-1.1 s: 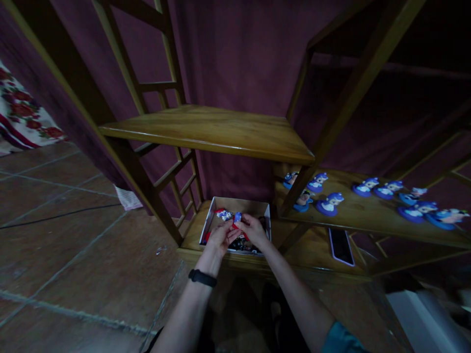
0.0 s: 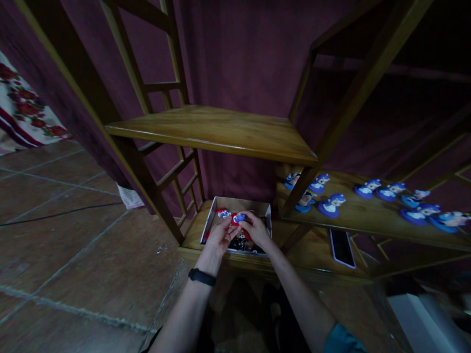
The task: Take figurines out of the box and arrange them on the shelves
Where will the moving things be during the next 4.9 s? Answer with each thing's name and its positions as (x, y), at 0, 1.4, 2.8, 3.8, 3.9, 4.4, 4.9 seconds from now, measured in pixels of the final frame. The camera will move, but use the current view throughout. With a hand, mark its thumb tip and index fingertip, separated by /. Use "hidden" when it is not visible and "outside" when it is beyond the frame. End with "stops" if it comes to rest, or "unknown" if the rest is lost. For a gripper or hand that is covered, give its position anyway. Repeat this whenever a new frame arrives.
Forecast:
blue and white duck figurine on red base: (238, 218) (245, 216) (237, 218) (235, 221) (235, 223) (255, 268) (265, 313)
left hand: (232, 219)/(232, 217) (238, 221)/(237, 212) (233, 223)/(232, 218) (233, 224)/(233, 221) (232, 225)/(234, 222) (251, 269)/(252, 267) (261, 316)/(265, 311)
right hand: (241, 223)/(238, 215) (246, 219)/(245, 209) (243, 221)/(237, 217) (244, 227)/(237, 219) (244, 229)/(237, 221) (273, 284)/(263, 269) (278, 328)/(267, 309)

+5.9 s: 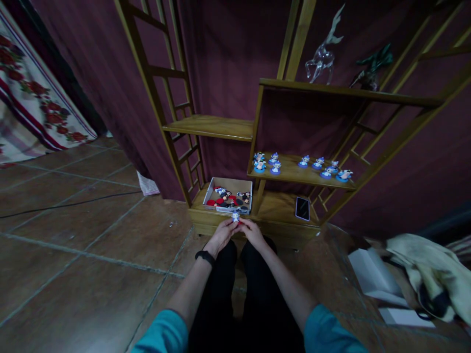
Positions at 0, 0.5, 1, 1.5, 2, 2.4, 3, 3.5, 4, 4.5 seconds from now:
left hand: (240, 224)/(240, 220) (240, 225)/(238, 220) (244, 225)/(237, 217) (244, 226)/(238, 217) (241, 221)/(240, 216) (235, 217)/(241, 219) (238, 219)/(240, 220) (238, 220)/(236, 217) (235, 218)/(237, 217) (233, 217)/(236, 217)
right hand: (241, 226)/(237, 219) (248, 221)/(245, 215) (247, 218)/(245, 213) (242, 219)/(243, 214) (245, 216)/(244, 212) (245, 217)/(243, 212) (243, 220)/(241, 213) (245, 218)/(243, 211) (243, 221)/(241, 215) (239, 224)/(239, 215)

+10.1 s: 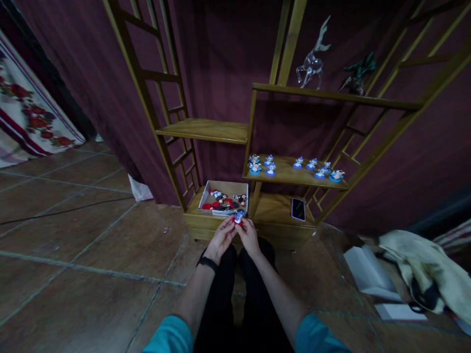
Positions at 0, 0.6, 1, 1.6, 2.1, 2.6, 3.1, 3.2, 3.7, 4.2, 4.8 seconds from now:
left hand: (234, 225)/(234, 216) (231, 222)/(234, 219) (233, 222)/(234, 220) (236, 225)/(236, 222) (233, 221)/(236, 221) (231, 220)/(239, 224) (232, 220)/(241, 226) (232, 220)/(241, 226) (234, 222)/(239, 223) stops

